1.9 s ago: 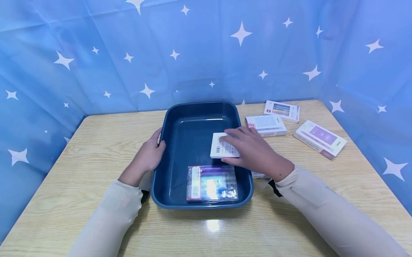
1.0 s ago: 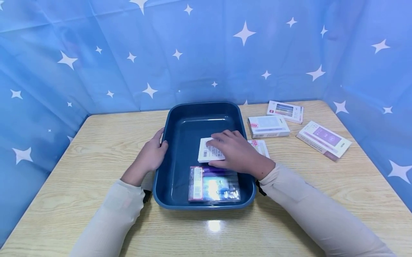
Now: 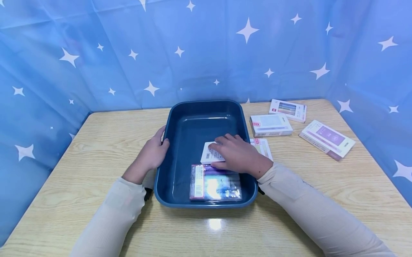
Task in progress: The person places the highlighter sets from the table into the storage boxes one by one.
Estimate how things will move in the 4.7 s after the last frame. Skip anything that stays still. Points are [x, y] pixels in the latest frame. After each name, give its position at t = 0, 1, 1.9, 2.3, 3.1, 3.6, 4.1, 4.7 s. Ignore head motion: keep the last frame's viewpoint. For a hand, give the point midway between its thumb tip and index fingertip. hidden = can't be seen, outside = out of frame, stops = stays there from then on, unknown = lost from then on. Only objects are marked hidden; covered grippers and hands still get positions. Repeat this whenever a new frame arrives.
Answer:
right hand: [215, 156] [218, 157] [218, 156] [218, 154] [218, 156] [218, 156] [217, 154] [222, 150]

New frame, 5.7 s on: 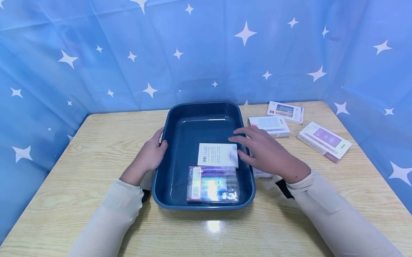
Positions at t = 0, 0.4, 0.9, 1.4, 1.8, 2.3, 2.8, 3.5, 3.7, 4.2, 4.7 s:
right hand: [239, 146] [248, 139] [257, 135] [273, 135] [282, 133] [289, 132] [298, 131] [308, 133] [310, 133] [314, 134] [316, 135]

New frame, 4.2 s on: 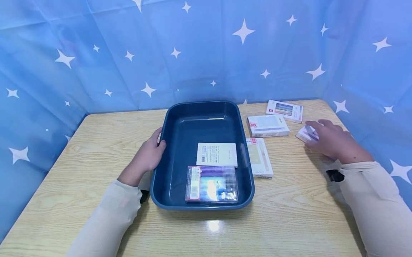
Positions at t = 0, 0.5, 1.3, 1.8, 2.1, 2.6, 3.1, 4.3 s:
white and purple highlighter box: [323, 140] [323, 139] [319, 142] [318, 143] [316, 142] [314, 141] [312, 140] [298, 135]
right hand: [314, 132] [315, 134] [313, 135] [313, 135] [311, 134] [309, 133] [307, 133] [294, 131]

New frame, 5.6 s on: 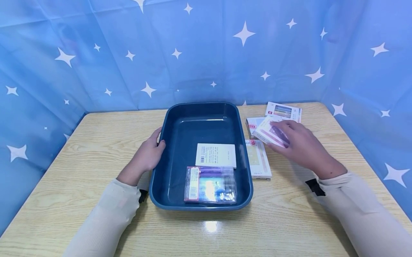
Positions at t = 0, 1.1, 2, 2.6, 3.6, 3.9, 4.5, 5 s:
white and purple highlighter box: [277, 136] [264, 141] [252, 138] [248, 136] [242, 131] [242, 131] [240, 128] [238, 129]
right hand: [276, 135] [264, 141] [250, 138] [246, 137] [238, 132] [238, 131] [236, 130] [233, 130]

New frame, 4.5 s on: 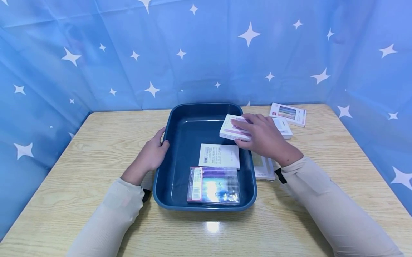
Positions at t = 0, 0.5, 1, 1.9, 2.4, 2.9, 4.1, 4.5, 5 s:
white and purple highlighter box: [244, 129] [242, 129] [237, 128] [227, 127] [223, 130] [221, 131] [217, 134] stops
right hand: [240, 131] [237, 131] [232, 130] [225, 129] [221, 132] [221, 133] [221, 135] [221, 135] [224, 133]

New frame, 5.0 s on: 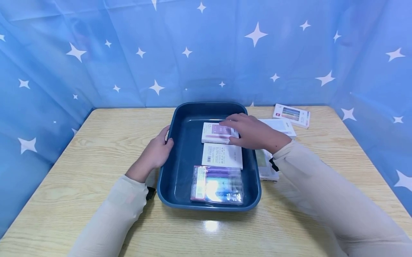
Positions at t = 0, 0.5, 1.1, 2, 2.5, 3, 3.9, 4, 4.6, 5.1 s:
white and pale yellow highlighter box: [265, 162] [265, 162] [265, 162] [265, 162] [265, 162] [272, 159] [274, 159] [274, 159] [279, 160] [281, 160]
right hand: [229, 133] [243, 137] [259, 138] [259, 154] [257, 159] [258, 163] [256, 156] [256, 156] [263, 156] [268, 158]

